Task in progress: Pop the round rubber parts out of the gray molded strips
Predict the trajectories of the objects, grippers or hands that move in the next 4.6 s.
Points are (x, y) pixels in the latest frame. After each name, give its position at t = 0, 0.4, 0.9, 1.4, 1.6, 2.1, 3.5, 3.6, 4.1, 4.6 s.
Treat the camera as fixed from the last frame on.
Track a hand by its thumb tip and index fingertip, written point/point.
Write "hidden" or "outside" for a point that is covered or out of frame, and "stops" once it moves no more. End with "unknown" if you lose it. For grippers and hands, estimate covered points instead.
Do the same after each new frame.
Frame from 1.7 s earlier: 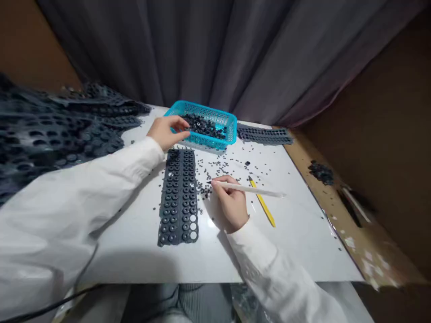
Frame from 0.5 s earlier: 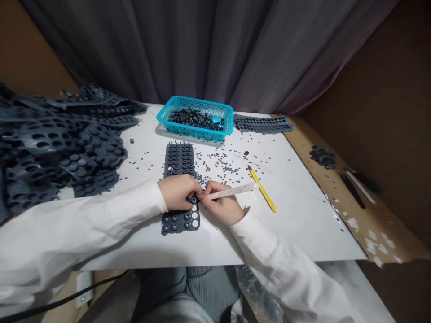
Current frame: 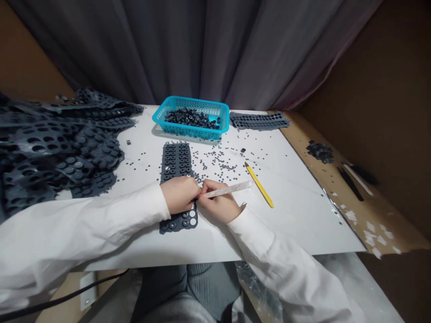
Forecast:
white flat-handled pick tool: (225, 190) (226, 192) (226, 195) (231, 190) (231, 191) (233, 192) (234, 197) (238, 190) (227, 193) (226, 196)
handful of round rubber parts: hidden hidden hidden (181, 182) (186, 185) (190, 189) (189, 187) (180, 188) (173, 175) hidden
left hand: (191, 199)/(193, 202) (191, 200)/(191, 202) (185, 177)/(182, 178) (182, 179)/(180, 183) (187, 188)/(183, 183) (189, 192)/(188, 185) (185, 187)/(187, 184) (179, 181)/(178, 180) (178, 170)/(177, 174) (189, 193)/(196, 191)
right hand: (201, 196)/(206, 199) (201, 197)/(206, 200) (201, 197)/(206, 201) (198, 187)/(200, 185) (199, 187)/(199, 184) (198, 188)/(198, 185) (200, 189)/(203, 191) (203, 186)/(206, 188) (199, 191)/(203, 195) (200, 192)/(203, 197)

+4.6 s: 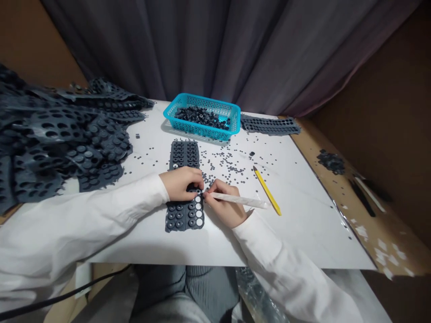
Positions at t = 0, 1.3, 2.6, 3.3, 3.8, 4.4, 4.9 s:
white flat-handled pick tool: (235, 199) (236, 195) (233, 188) (231, 189) (231, 190) (246, 186) (244, 198)
handful of round rubber parts: hidden (187, 171) (188, 164) hidden hidden (196, 180) (199, 186)
left hand: (197, 192)/(204, 191) (188, 172)/(190, 167) (185, 158)/(191, 157) (204, 170)/(205, 174) (200, 181)/(198, 183) (200, 178)/(196, 177) (201, 190)/(199, 184)
right hand: (208, 193)/(211, 198) (209, 188)/(211, 190) (207, 181)/(208, 181) (207, 181)/(208, 183) (209, 182)/(208, 186) (214, 176)/(214, 171) (207, 193)/(205, 190)

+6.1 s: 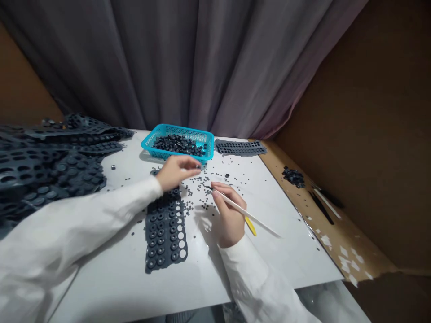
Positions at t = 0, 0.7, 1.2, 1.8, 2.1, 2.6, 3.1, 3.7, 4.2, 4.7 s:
white flat-handled pick tool: (242, 211) (233, 237) (232, 239) (230, 216) (213, 204) (206, 194) (206, 198) (209, 189) stops
handful of round rubber parts: hidden (193, 203) (192, 202) hidden hidden hidden hidden (166, 177) (167, 180) (161, 178)
left hand: (203, 170)/(201, 165) (195, 207)/(194, 200) (195, 206)/(193, 200) (174, 187)/(176, 184) (176, 200)/(180, 195) (175, 198)/(181, 195) (178, 199)/(180, 199) (169, 174)/(168, 174) (174, 187)/(176, 182) (167, 172)/(166, 174)
right hand: (215, 192)/(212, 192) (202, 218)/(200, 213) (202, 218)/(198, 213) (199, 203)/(200, 202) (188, 199)/(190, 200) (185, 193)/(186, 198) (184, 195)/(185, 201) (186, 187)/(188, 188) (183, 187)/(185, 188) (188, 185)/(188, 190)

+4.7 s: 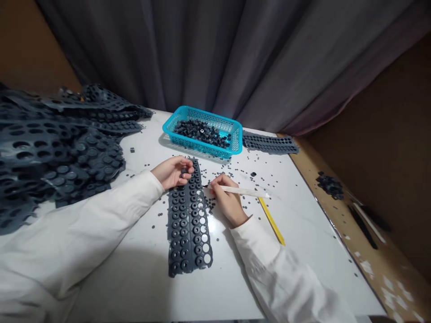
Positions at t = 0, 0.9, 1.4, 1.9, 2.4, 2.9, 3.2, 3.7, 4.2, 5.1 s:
white flat-handled pick tool: (236, 191) (229, 190) (230, 185) (228, 187) (234, 183) (228, 174) stops
handful of round rubber parts: (185, 170) (187, 165) (188, 163) (187, 161) (186, 160) (185, 158) hidden hidden hidden hidden
left hand: (191, 164)/(190, 165) (197, 170)/(194, 169) (191, 160)/(195, 158) (198, 182)/(199, 181) (192, 152)/(187, 152) (189, 151)/(192, 153) (201, 163)/(199, 168) (195, 176)/(200, 173) (196, 176)/(199, 174) (218, 125)/(215, 127)
right hand: (212, 181)/(212, 187) (210, 185)/(211, 191) (209, 179)/(209, 184) (209, 180)/(209, 186) (212, 175)/(211, 180) (208, 171)/(208, 176) stops

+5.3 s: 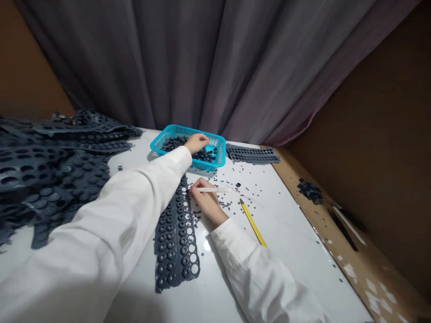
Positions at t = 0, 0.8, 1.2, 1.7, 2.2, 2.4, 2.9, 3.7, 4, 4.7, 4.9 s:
white flat-handled pick tool: (211, 189) (211, 188) (215, 185) (210, 185) (213, 180) (210, 186) (215, 188) (210, 185) (210, 187) (214, 185) (210, 178)
handful of round rubber parts: hidden hidden hidden hidden (181, 177) (179, 178) (178, 179) hidden hidden hidden (169, 167)
left hand: (212, 141)/(210, 142) (207, 141)/(205, 136) (180, 182)/(185, 180) (184, 185)/(187, 184) (184, 186)/(187, 181) (184, 185)/(187, 180) (184, 185)/(187, 181) (184, 185)/(187, 186) (184, 185)/(186, 187) (179, 161)/(179, 160) (178, 162)/(179, 164)
right hand: (194, 187)/(194, 192) (194, 187)/(194, 190) (195, 180)/(195, 184) (192, 182)/(192, 186) (194, 178)/(193, 176) (188, 185)/(186, 183) (194, 179)/(190, 177) (192, 184)/(192, 186) (193, 185)/(193, 187) (195, 182)/(194, 183) (195, 177)/(194, 179)

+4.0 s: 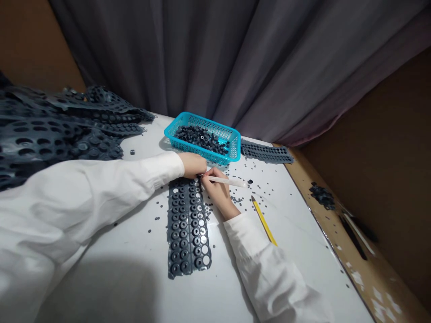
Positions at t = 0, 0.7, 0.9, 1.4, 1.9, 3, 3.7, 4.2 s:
white flat-handled pick tool: (223, 180) (228, 180) (224, 171) (221, 172) stops
handful of round rubber parts: hidden hidden (182, 156) hidden hidden (190, 162) hidden hidden
left hand: (196, 176)/(197, 178) (193, 151)/(192, 150) (192, 152)/(192, 154) (195, 171)/(198, 171) (195, 168)/(195, 171) (196, 169)/(197, 164) (193, 166)/(198, 166) (195, 167)/(198, 170)
right hand: (206, 177)/(205, 179) (208, 174)/(207, 175) (208, 169)/(207, 171) (206, 170)/(205, 173) (206, 170)/(206, 173) (209, 165)/(209, 168) (206, 166)/(204, 169) (206, 167)/(205, 171)

